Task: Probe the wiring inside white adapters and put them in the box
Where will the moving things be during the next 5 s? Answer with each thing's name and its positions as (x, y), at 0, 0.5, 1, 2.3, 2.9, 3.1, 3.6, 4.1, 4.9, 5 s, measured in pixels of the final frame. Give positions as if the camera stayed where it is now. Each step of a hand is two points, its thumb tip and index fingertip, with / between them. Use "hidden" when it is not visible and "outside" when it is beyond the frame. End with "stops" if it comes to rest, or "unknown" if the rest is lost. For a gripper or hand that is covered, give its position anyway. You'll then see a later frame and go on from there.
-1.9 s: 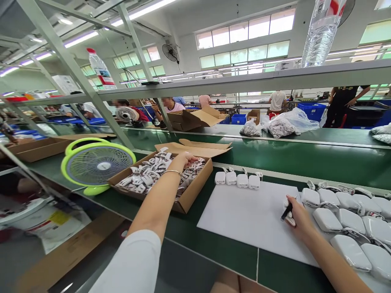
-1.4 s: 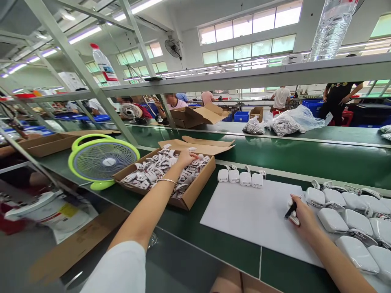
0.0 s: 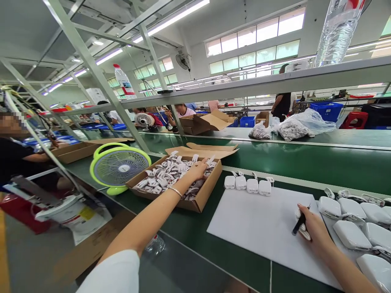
black tweezers: (299, 222) (298, 223) (299, 222) (306, 215) (298, 214) (300, 211) (301, 209) (301, 212) (308, 209) (310, 212)
white adapter with wires: (265, 187) (265, 187) hidden (278, 212) (279, 213) (280, 213) (283, 215) stops
left hand: (210, 173)/(211, 165) (228, 171)/(230, 164) unknown
right hand: (296, 204)/(300, 217) (296, 204)/(299, 217) (297, 204)/(300, 217) (315, 200)/(319, 225) (282, 215)/(285, 211) (284, 212)/(288, 216) (288, 207)/(292, 219) (289, 211)/(296, 221) (311, 198)/(311, 211) (306, 201)/(308, 215)

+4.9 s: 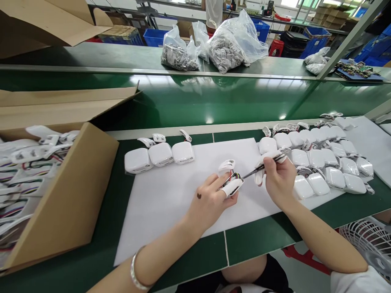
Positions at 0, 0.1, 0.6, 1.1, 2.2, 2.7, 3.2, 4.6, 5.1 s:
black tweezers: (259, 168) (262, 173) (261, 179) (255, 174) (259, 169) (255, 171) (253, 171) hidden (251, 168)
right hand: (265, 156)/(261, 167) (259, 161)/(259, 173) (257, 170)/(258, 184) (252, 158)/(260, 177) (251, 156)/(258, 177) (252, 158)/(256, 179) (247, 161)/(251, 178) (248, 162)/(259, 177) (248, 162)/(252, 179)

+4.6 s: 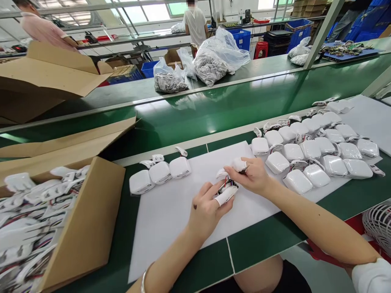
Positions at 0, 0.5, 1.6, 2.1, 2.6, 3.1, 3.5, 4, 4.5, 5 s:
black tweezers: hidden (235, 171) (245, 174) (240, 173) (250, 171) (241, 173) (234, 176) (244, 169) (231, 176) (235, 174)
right hand: (227, 167)/(245, 179) (230, 166)/(240, 181) (236, 165)/(250, 186) (230, 168)/(245, 184) (240, 160)/(256, 179) (229, 168)/(248, 181) (222, 172)/(240, 183) (232, 158)/(243, 179) (223, 170)/(237, 183) (226, 165)/(240, 181)

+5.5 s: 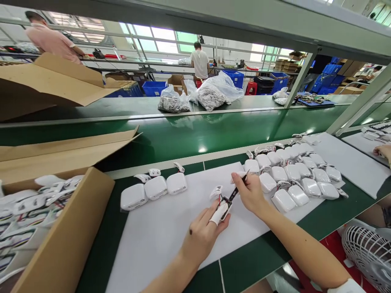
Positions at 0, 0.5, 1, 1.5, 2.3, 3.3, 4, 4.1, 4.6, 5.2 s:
black tweezers: (236, 190) (231, 190) (241, 189) (239, 184) (239, 192) (245, 172) (244, 174) (246, 176) (234, 196) (233, 191)
left hand: (224, 213)/(225, 208) (225, 215)/(224, 221) (226, 215)/(227, 209) (227, 213)/(227, 204) (227, 213)/(225, 203) (224, 214)/(221, 199) (220, 216)/(217, 203) (219, 214)/(215, 201) (219, 214)/(219, 203) (219, 213)/(219, 205)
right hand: (233, 175)/(240, 190) (221, 186)/(230, 200) (235, 177)/(247, 195) (226, 178)/(243, 196) (229, 192)/(239, 202) (241, 173)/(239, 170) (238, 174)/(235, 183) (236, 180)/(236, 190) (225, 201)/(227, 205) (225, 196)/(224, 202)

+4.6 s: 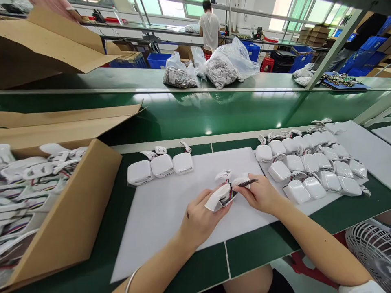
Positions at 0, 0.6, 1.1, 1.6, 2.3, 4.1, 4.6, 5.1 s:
black tweezers: (245, 183) (245, 178) (245, 174) (232, 166) hidden (254, 177) (261, 170) (267, 164)
white adapter with wires: (225, 195) (226, 193) (225, 194) (225, 191) (227, 190) (227, 190) (24, 199) hidden
left hand: (228, 200)/(228, 189) (227, 199)/(228, 190) (227, 197)/(227, 188) (228, 199)/(222, 183) (228, 198)/(228, 192) (231, 204)/(231, 185) outside (66, 189)/(56, 178)
right hand: (236, 187)/(237, 192) (236, 182)/(234, 188) (237, 181)/(241, 191) (230, 176)/(238, 186) (253, 159)/(243, 156) (253, 177)/(260, 192) unknown

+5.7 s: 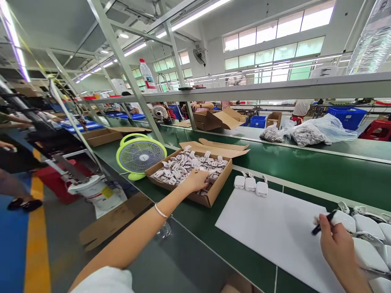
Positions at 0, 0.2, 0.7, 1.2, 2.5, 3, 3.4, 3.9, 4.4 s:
black tweezers: (324, 222) (303, 202) (298, 212) (292, 222) hidden hidden hidden (293, 216) (286, 221)
white adapter with wires: (261, 189) (261, 189) (263, 193) (271, 213) hidden hidden (273, 223) (269, 226) (271, 226)
left hand: (209, 184)/(206, 180) (202, 184)/(197, 183) (200, 189)/(201, 188) (277, 223)/(274, 207) unknown
right hand: (318, 217)/(325, 234) (296, 200)/(295, 206) (261, 194)/(266, 195) (285, 223)/(286, 216) unknown

